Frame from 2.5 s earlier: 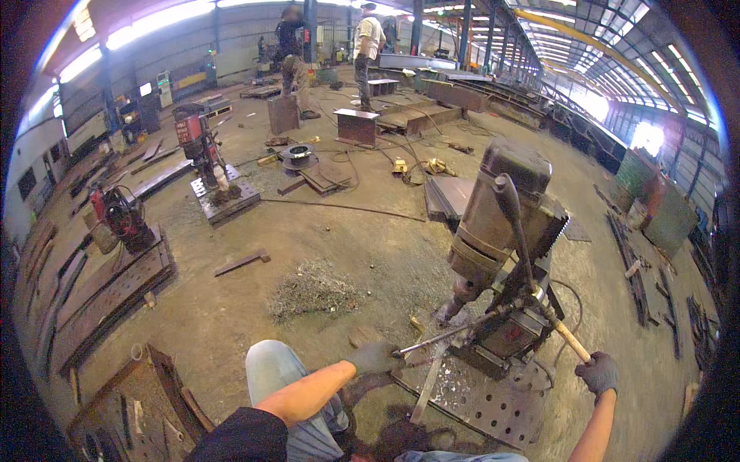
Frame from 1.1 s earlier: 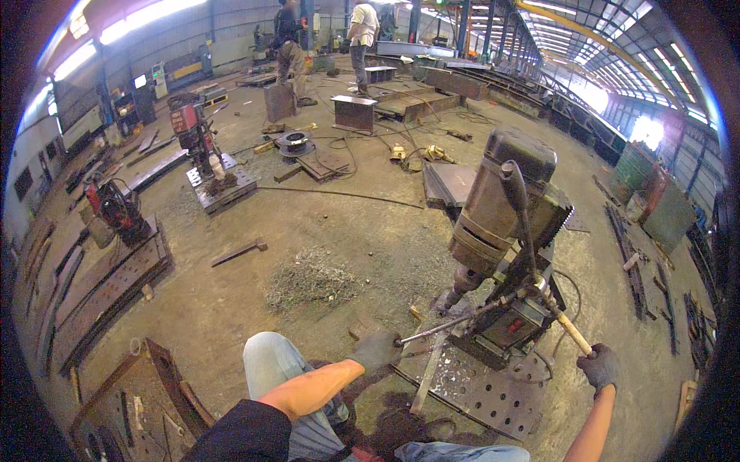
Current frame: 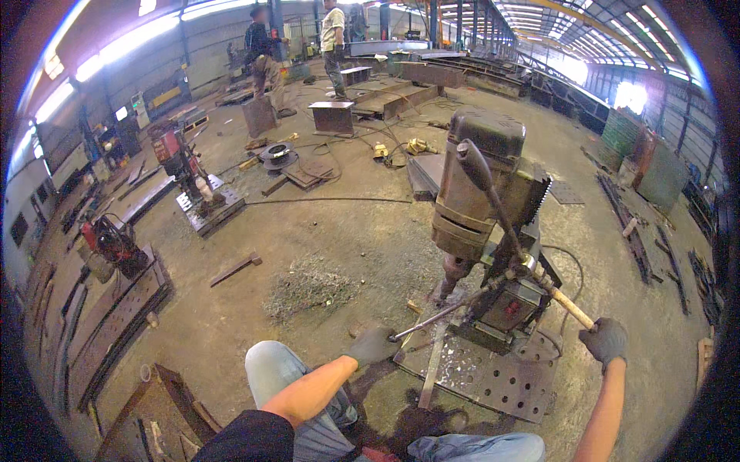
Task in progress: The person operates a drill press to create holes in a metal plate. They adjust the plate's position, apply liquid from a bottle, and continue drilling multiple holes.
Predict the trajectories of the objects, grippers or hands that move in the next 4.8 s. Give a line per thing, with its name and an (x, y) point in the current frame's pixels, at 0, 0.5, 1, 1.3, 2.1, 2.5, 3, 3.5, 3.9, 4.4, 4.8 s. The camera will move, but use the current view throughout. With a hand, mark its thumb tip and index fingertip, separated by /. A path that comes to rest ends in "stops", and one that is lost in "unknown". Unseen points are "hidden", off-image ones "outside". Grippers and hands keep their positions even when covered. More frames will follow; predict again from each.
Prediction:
three-spoke drill press feed handle: (520, 267) (523, 270) (533, 276) (529, 249) (519, 274) (518, 269) (529, 274) (532, 277) (525, 260) (531, 265) (534, 266)
flat metal strip: (432, 370) (432, 370) (432, 370) (432, 370) (434, 352) (418, 354) (422, 360) (422, 355) (422, 351) (418, 353) (428, 340)
left hand: (398, 347)/(394, 340) (402, 345)/(398, 339) (414, 348)/(408, 326) (417, 351)/(421, 331) (437, 390)/(430, 388) (404, 389)/(399, 389) (405, 389)/(400, 389) (408, 399)/(404, 398) (393, 379)/(386, 380) (391, 385)/(382, 386) (412, 360)/(406, 362)

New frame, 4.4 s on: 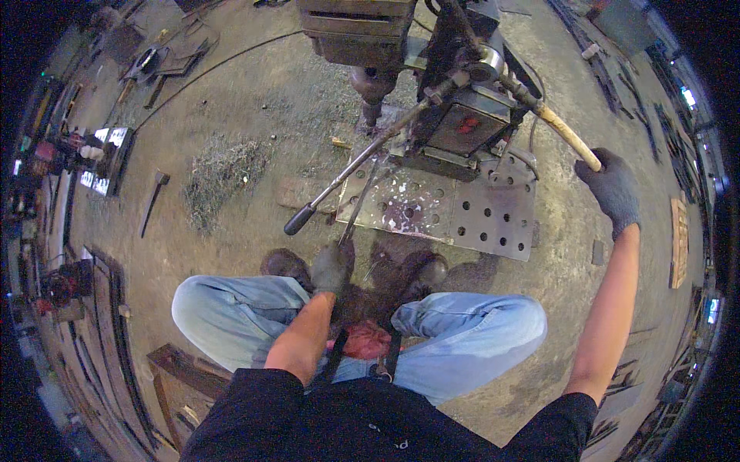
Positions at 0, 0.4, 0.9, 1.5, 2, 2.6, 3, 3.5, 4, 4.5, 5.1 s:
three-spoke drill press feed handle: (481, 67) (484, 68) (496, 74) (489, 64) (475, 69) (473, 80) (451, 55) (559, 115) (583, 125) (561, 112) (530, 89)
flat metal strip: (362, 200) (367, 181) (300, 169) (307, 160) (316, 150) (307, 190) (313, 192) stops
thin metal wire: (371, 268) (371, 268) (371, 268) (371, 268) (371, 268) hidden hidden hidden hidden (388, 230) (371, 187)
left hand: (347, 248)/(339, 250) (359, 210)/(354, 213) (312, 197)/(308, 208) (367, 174)/(369, 188) (334, 178)/(345, 187) (334, 217)/(336, 224) (354, 248)/(345, 242) (375, 263)/(374, 250) (373, 270)/(370, 259) (376, 231)/(363, 216) (361, 213)/(356, 205)
right hand: (579, 166)/(586, 163) (578, 166)/(588, 159) (586, 169)/(594, 164) (584, 170)/(592, 166) (578, 163)/(587, 157) (584, 170)/(592, 162) (563, 149)/(572, 141) (579, 155)/(589, 149) (581, 153)/(592, 145) (580, 156)/(591, 150) (578, 158)/(589, 156)

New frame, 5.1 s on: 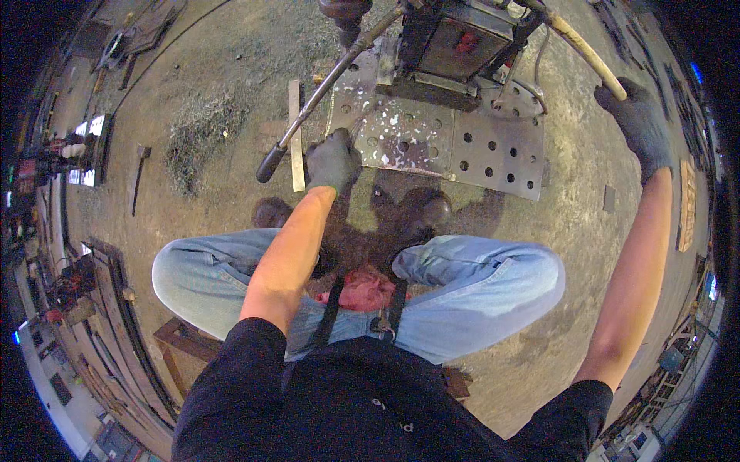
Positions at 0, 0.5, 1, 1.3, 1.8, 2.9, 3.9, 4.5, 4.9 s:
three-spoke drill press feed handle: (538, 12) (529, 5) outside outside outside outside stops
left hand: (352, 152)/(346, 143) (352, 140)/(348, 137) (356, 139)/(350, 135) (360, 137)/(355, 111) (354, 148)/(341, 142) (357, 133)/(352, 132) (342, 83)/(339, 88) (352, 79)/(345, 83) (347, 78)/(340, 85)

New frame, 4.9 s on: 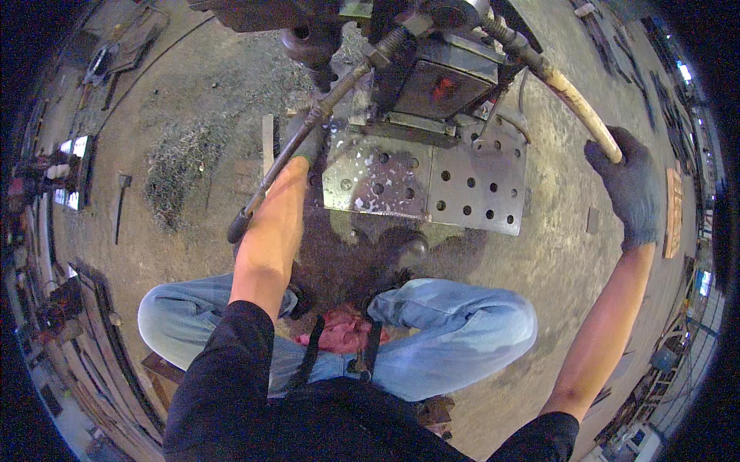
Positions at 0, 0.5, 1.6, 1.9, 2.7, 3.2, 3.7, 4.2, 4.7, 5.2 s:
three-spoke drill press feed handle: (453, 12) (452, 12) (452, 12) (451, 14) (472, 14) outside (463, 4) (502, 2) (373, 26) outside
left hand: (320, 113)/(314, 119) (313, 122)/(314, 121) (323, 115)/(322, 119) (319, 118)/(318, 121) (346, 179)/(343, 162) (391, 284)/(391, 266) (205, 233)/(230, 193) (123, 158)/(166, 109) (144, 179)/(179, 149) (159, 201)/(164, 186)

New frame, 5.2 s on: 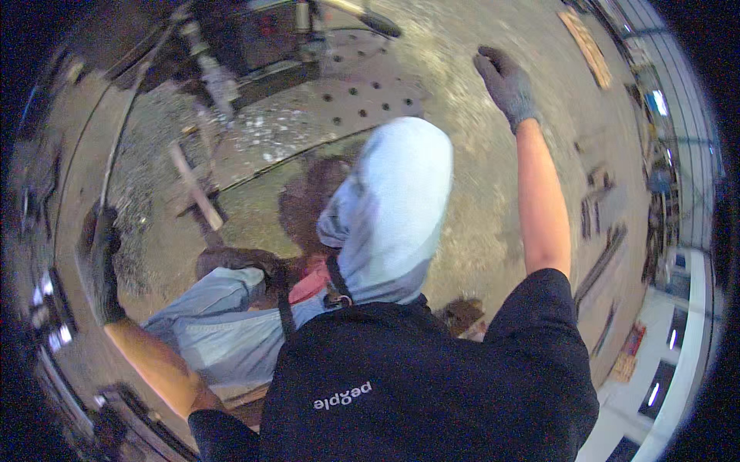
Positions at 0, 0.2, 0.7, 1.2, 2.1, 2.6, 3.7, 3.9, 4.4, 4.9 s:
three-spoke drill press feed handle: (185, 12) outside outside outside (224, 6) (221, 9) (217, 17) (220, 16) (223, 12) (218, 19)
plastic bottle of liquid: hidden hidden hidden (525, 100) (289, 221) (276, 211) (282, 216) (288, 217) (289, 217) (282, 212)
left hand: (109, 217)/(110, 211) (127, 203)/(125, 201) (143, 193)/(131, 203) (144, 183)/(138, 190) (144, 188)/(145, 207) (146, 187)/(146, 204) (167, 184)/(167, 204) (168, 183)/(168, 202) (169, 184)/(164, 200) (169, 183)/(166, 196)
right hand: (477, 67)/(483, 56) (491, 180)/(506, 167) (419, 184)/(436, 178) (548, 88)/(537, 69) (257, 195)/(263, 200) (249, 198)/(258, 188) (254, 192)/(258, 187) (257, 188)/(259, 194) stops

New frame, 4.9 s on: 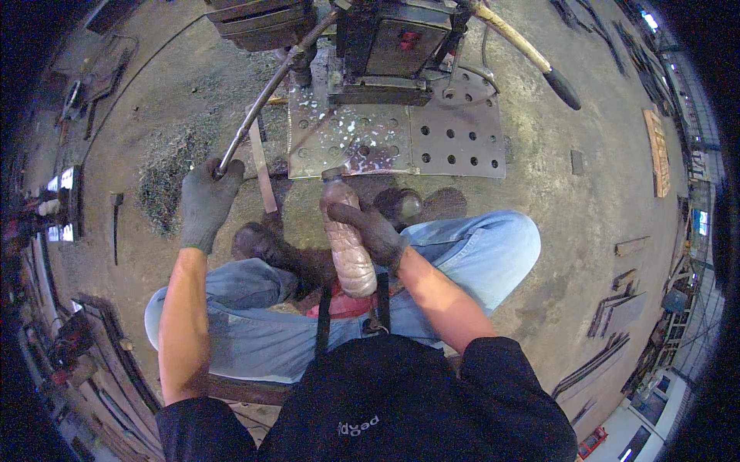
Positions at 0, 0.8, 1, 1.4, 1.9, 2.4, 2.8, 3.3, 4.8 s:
three-spoke drill press feed handle: (347, 6) (357, 3) (359, 6) (355, 9) (356, 9) (356, 10) (357, 10) outside outside
left hand: (240, 163)/(229, 172) (244, 166)/(232, 179) (245, 167)/(232, 179) (247, 165)/(234, 178) (247, 168)/(236, 178) (252, 165)/(237, 177) (253, 165)/(239, 175) (245, 170)/(236, 176) (278, 166)/(260, 182)

